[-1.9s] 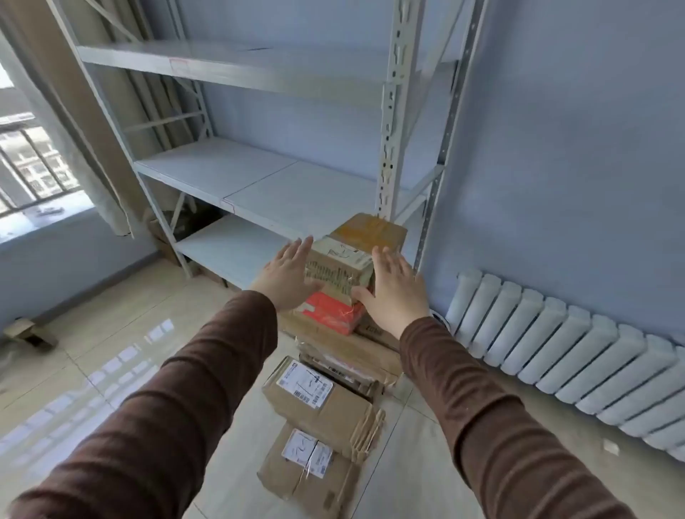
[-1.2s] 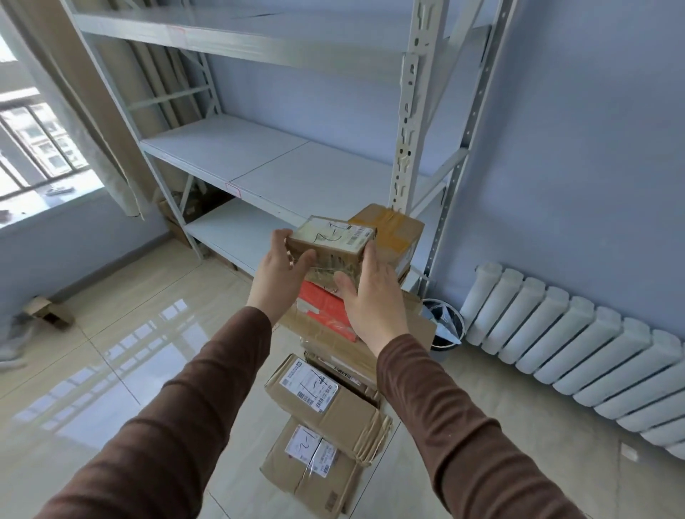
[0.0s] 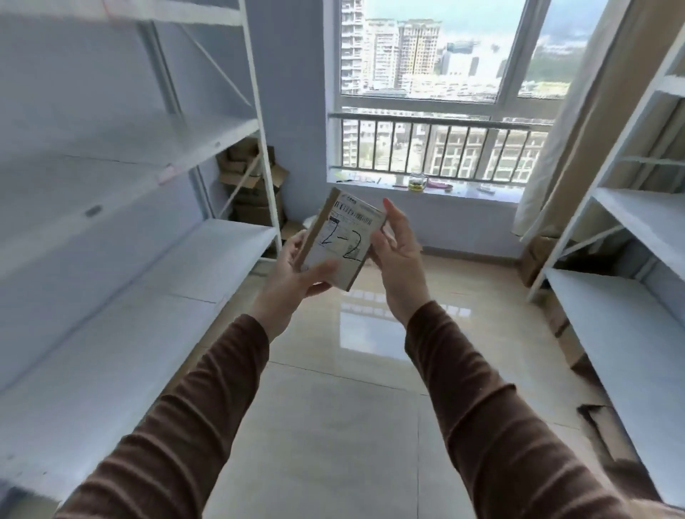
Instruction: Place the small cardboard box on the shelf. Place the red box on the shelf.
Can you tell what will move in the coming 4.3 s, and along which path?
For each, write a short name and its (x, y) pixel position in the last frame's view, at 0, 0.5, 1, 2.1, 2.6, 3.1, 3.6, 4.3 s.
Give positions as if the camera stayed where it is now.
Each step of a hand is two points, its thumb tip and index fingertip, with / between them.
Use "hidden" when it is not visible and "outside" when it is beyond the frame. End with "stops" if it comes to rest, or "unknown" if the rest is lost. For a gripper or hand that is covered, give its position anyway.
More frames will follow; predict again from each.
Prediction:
small cardboard box: (342, 240) (94, 218) outside outside outside outside stops
left hand: (338, 262)/(320, 234) (102, 240)/(69, 229) outside outside outside outside (134, 265)/(114, 224) (567, 466)/(573, 380)
right hand: (374, 233)/(379, 203) (123, 229)/(119, 215) outside outside outside outside (141, 266)/(158, 230) (594, 486)/(664, 450)

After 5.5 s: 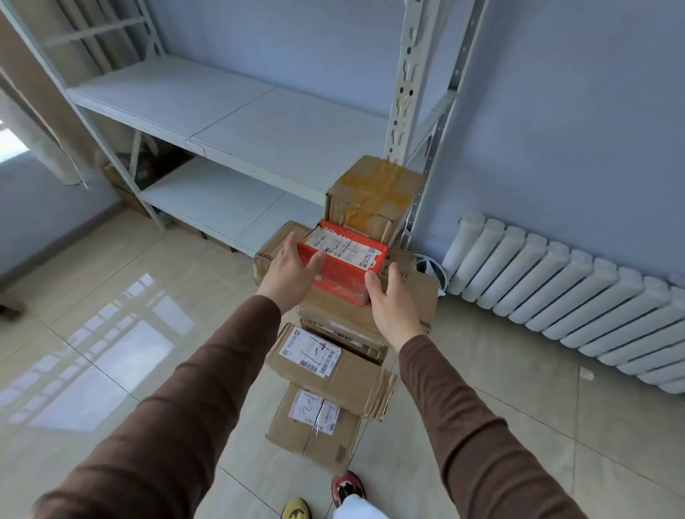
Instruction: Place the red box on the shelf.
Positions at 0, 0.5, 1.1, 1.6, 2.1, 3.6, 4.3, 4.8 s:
red box: (342, 260) (308, 244) outside hidden hidden hidden hidden hidden
left hand: (324, 249)/(294, 232) (283, 242)/(271, 241) outside unknown
right hand: (369, 268)/(394, 260) (333, 266)/(345, 252) outside/(25, 330) unknown

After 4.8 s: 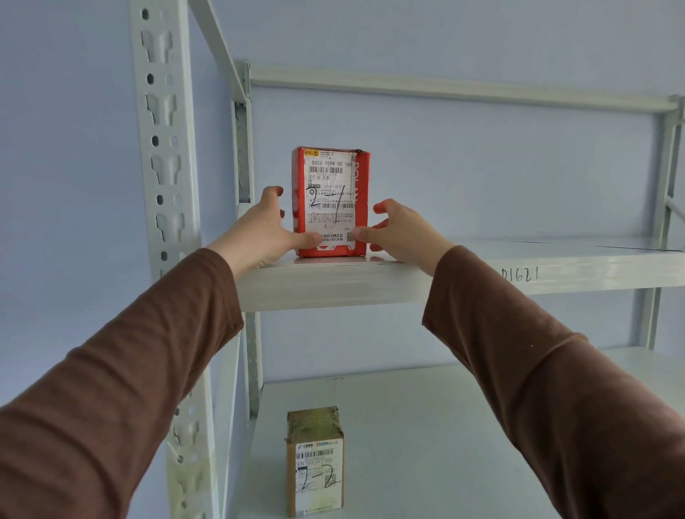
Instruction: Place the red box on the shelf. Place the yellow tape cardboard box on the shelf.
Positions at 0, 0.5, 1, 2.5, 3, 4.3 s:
left hand: (325, 237)/(283, 186) (400, 239)/(382, 179) outside unknown
right hand: (349, 228)/(374, 208) (430, 246)/(449, 207) outside unknown

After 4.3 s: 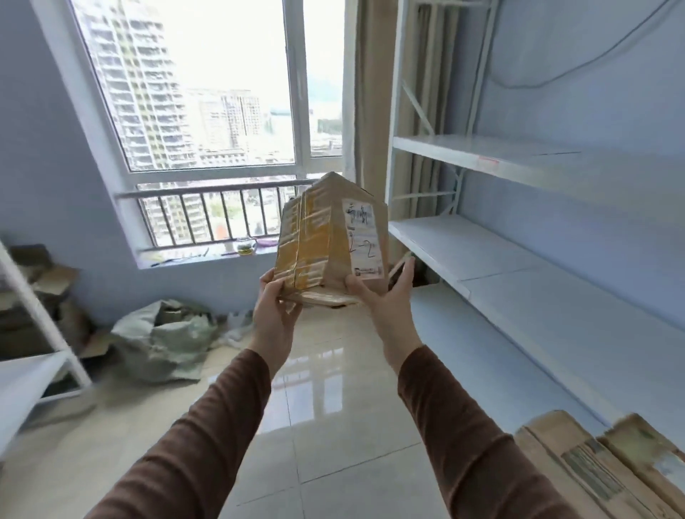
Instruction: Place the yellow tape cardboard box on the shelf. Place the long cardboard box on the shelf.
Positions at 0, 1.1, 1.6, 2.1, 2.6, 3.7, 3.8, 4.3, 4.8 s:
cardboard box with yellow tape: (332, 241) outside outside outside outside hidden hidden hidden hidden
left hand: (284, 283)/(286, 270) outside outside unknown
right hand: (344, 277)/(406, 252) outside outside outside outside outside outside outside outside

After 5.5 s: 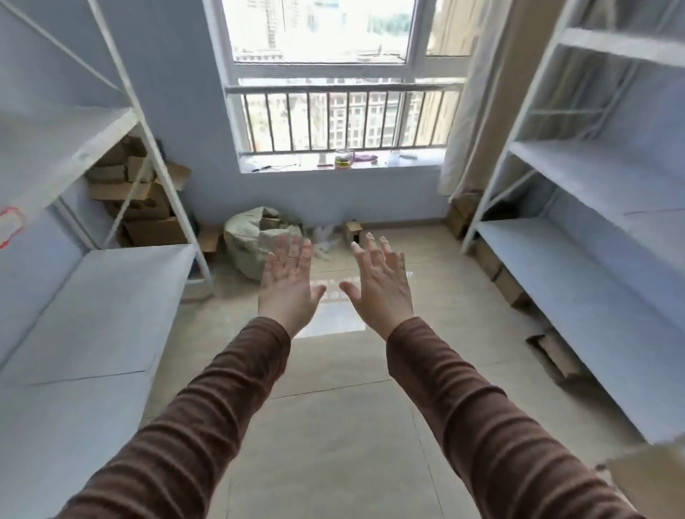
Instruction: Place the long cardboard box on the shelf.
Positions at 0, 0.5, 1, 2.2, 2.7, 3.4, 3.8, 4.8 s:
long cardboard box: (648, 482) (648, 482) (648, 482) outside outside (551, 253) (343, 231) outside
left hand: (323, 279)/(302, 235) (634, 346)/(624, 292) outside outside outside (547, 270)/(528, 242) (382, 251)/(336, 227) (1, 283)/outside
right hand: (343, 280)/(356, 241) (661, 357)/outside outside outside outside (579, 302)/(595, 263) (389, 265)/(391, 224) (27, 282)/(2, 252)

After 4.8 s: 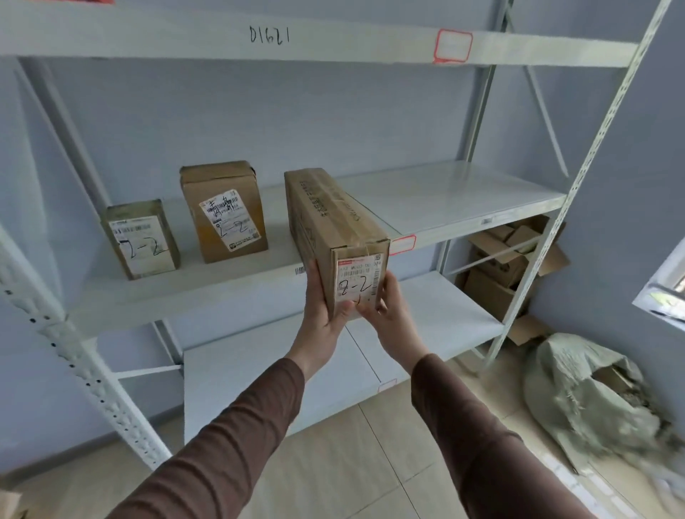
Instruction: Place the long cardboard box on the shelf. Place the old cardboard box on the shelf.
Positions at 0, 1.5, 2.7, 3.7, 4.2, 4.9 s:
long cardboard box: (336, 238) (298, 190) (285, 183) hidden hidden hidden
left hand: (351, 296)/(312, 258) (307, 246)/(280, 207) (316, 246)/(283, 206) outside unknown
right hand: (362, 303)/(371, 275) (318, 237)/(323, 217) (334, 233)/(347, 209) unknown

